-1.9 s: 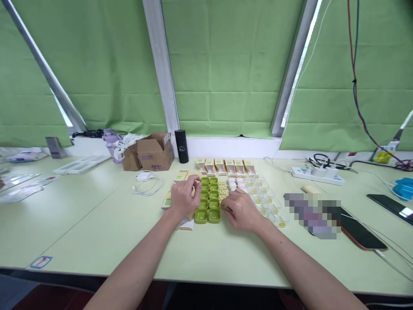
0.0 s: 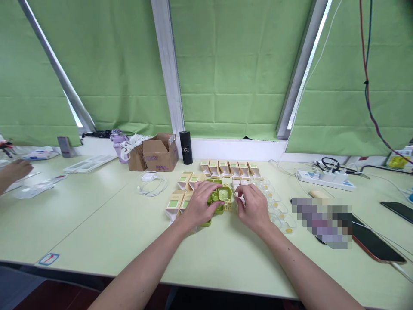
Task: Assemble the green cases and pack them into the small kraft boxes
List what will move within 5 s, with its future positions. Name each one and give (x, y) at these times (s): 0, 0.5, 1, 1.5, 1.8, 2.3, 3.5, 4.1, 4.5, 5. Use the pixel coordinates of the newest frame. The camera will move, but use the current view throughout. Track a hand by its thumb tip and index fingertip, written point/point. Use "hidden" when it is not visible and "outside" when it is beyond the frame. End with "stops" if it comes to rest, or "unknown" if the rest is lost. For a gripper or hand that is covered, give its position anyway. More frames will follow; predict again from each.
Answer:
green square case: (224, 195) (225, 193) (223, 193) (227, 190) (230, 189) (228, 194) (220, 186) (219, 186) (219, 186) (223, 188)
left hand: (221, 200)/(223, 187) (222, 197)/(220, 186) (221, 189)/(216, 192) (217, 192)/(219, 180) (220, 193)/(229, 176) (219, 199)/(233, 188) (226, 196)/(215, 181) (226, 194)/(215, 181) (223, 192)/(214, 180) (224, 196)/(219, 184)
right hand: (241, 198)/(236, 195) (234, 199)/(232, 186) (229, 200)/(225, 186) (229, 196)/(229, 185) (233, 195)/(232, 185) (229, 198)/(229, 188) (233, 212)/(231, 212) (236, 206)/(232, 208) (236, 191)/(236, 192) (237, 188)/(238, 192)

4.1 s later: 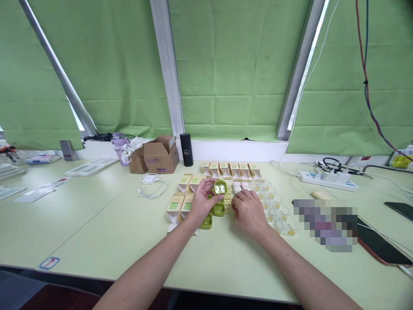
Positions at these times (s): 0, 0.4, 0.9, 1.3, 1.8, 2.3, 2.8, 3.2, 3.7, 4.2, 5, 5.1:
green square case: (220, 188) (219, 187) (224, 190) (224, 191) (224, 191) (225, 191) (226, 195) stops
left hand: (226, 196)/(216, 183) (224, 194)/(215, 182) (225, 198)/(219, 185) (225, 198)/(220, 185) (225, 198)/(220, 185) (226, 200)/(221, 186) (228, 203)/(225, 189) (227, 206)/(227, 191) (228, 207)/(229, 192) (229, 209)/(230, 194) (227, 203)/(227, 189) (228, 204)/(228, 190)
right hand: (237, 208)/(233, 209) (237, 193)/(237, 194) (238, 190)/(239, 194) (237, 190)/(236, 188) (239, 191)/(240, 187) (234, 194)/(236, 191) (236, 197)/(230, 195) (234, 198)/(229, 198) (234, 199)/(229, 200) (233, 200)/(229, 203) (233, 204)/(228, 188) (234, 204)/(227, 189)

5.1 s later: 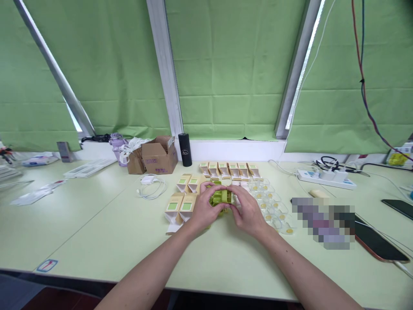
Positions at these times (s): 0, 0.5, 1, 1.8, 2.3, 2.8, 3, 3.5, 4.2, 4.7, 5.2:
left hand: (227, 204)/(227, 189) (222, 195)/(223, 193) (222, 196)/(223, 197) (221, 196)/(222, 199) (221, 197)/(222, 199) (222, 195)/(221, 198) (221, 195)/(221, 197) (221, 194)/(221, 197) (220, 193)/(220, 197) (219, 195)/(220, 187) (226, 201)/(227, 186)

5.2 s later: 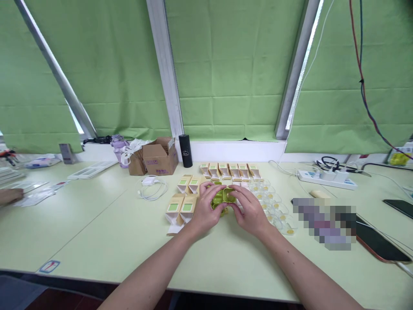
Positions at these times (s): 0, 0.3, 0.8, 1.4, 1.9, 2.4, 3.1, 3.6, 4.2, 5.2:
green square case: (229, 195) (229, 195) (228, 195) (228, 195) (229, 195) (232, 190) (229, 198) (219, 176) (217, 181) (222, 187)
small pale yellow loop strap: hidden hidden hidden hidden hidden (224, 189) (217, 182) (212, 177) hidden hidden
left hand: (227, 202)/(227, 187) (226, 201)/(228, 187) (226, 201)/(227, 187) (227, 201)/(227, 187) (226, 201)/(226, 186) (223, 198)/(224, 186) (224, 201)/(231, 191) (223, 183)/(217, 169) (222, 189)/(215, 175) (226, 196)/(221, 181)
right hand: (233, 202)/(227, 195) (233, 202)/(226, 196) (233, 202)/(224, 195) (233, 202)/(224, 197) (232, 202)/(226, 193) (239, 192)/(237, 193) (236, 191)/(233, 196) (242, 202)/(242, 203) (243, 213)/(241, 207) (240, 188)/(237, 188)

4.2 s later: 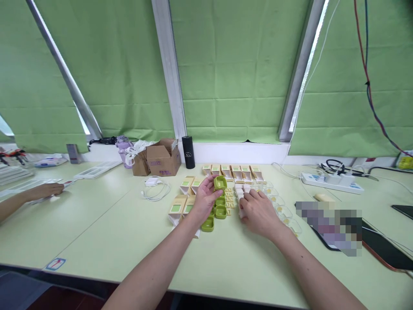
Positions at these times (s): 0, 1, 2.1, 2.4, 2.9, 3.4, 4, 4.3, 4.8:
green square case: (220, 183) (224, 189) (223, 188) (227, 191) (229, 194) (232, 196) (233, 195) (232, 193) (231, 192)
left hand: (225, 191)/(218, 176) (229, 198)/(224, 183) (225, 197)/(223, 182) (227, 200)/(228, 184) (229, 202)/(232, 187) (231, 204)/(235, 188) (232, 202)/(237, 186) (232, 200)/(230, 182) (230, 200)/(232, 184)
right hand: (246, 216)/(244, 209) (243, 190)/(240, 190) (240, 194)/(241, 186) (241, 190)/(239, 187) (237, 191)/(235, 194) (236, 193)/(235, 199) (237, 191)/(234, 189) (237, 191)/(235, 189) (236, 193)/(237, 194)

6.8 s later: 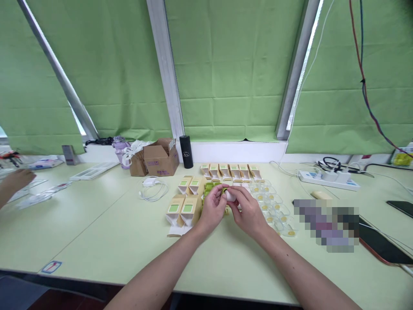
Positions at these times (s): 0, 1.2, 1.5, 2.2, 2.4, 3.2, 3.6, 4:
white rounded insert: (230, 195) (229, 195) (230, 195) (235, 186) (235, 185) hidden hidden (237, 195)
left hand: (230, 193)/(229, 187) (234, 195)/(232, 185) (235, 196)/(231, 183) (223, 189)/(223, 182) (224, 193)/(224, 181) (230, 198)/(231, 184) (229, 193)/(228, 183) (233, 204)/(229, 180)
right hand: (232, 199)/(225, 189) (235, 200)/(226, 188) (234, 202)/(228, 186) (234, 194)/(236, 184) (235, 190)/(236, 184) (239, 187)/(236, 195) (234, 195)/(232, 187) (234, 194)/(231, 190)

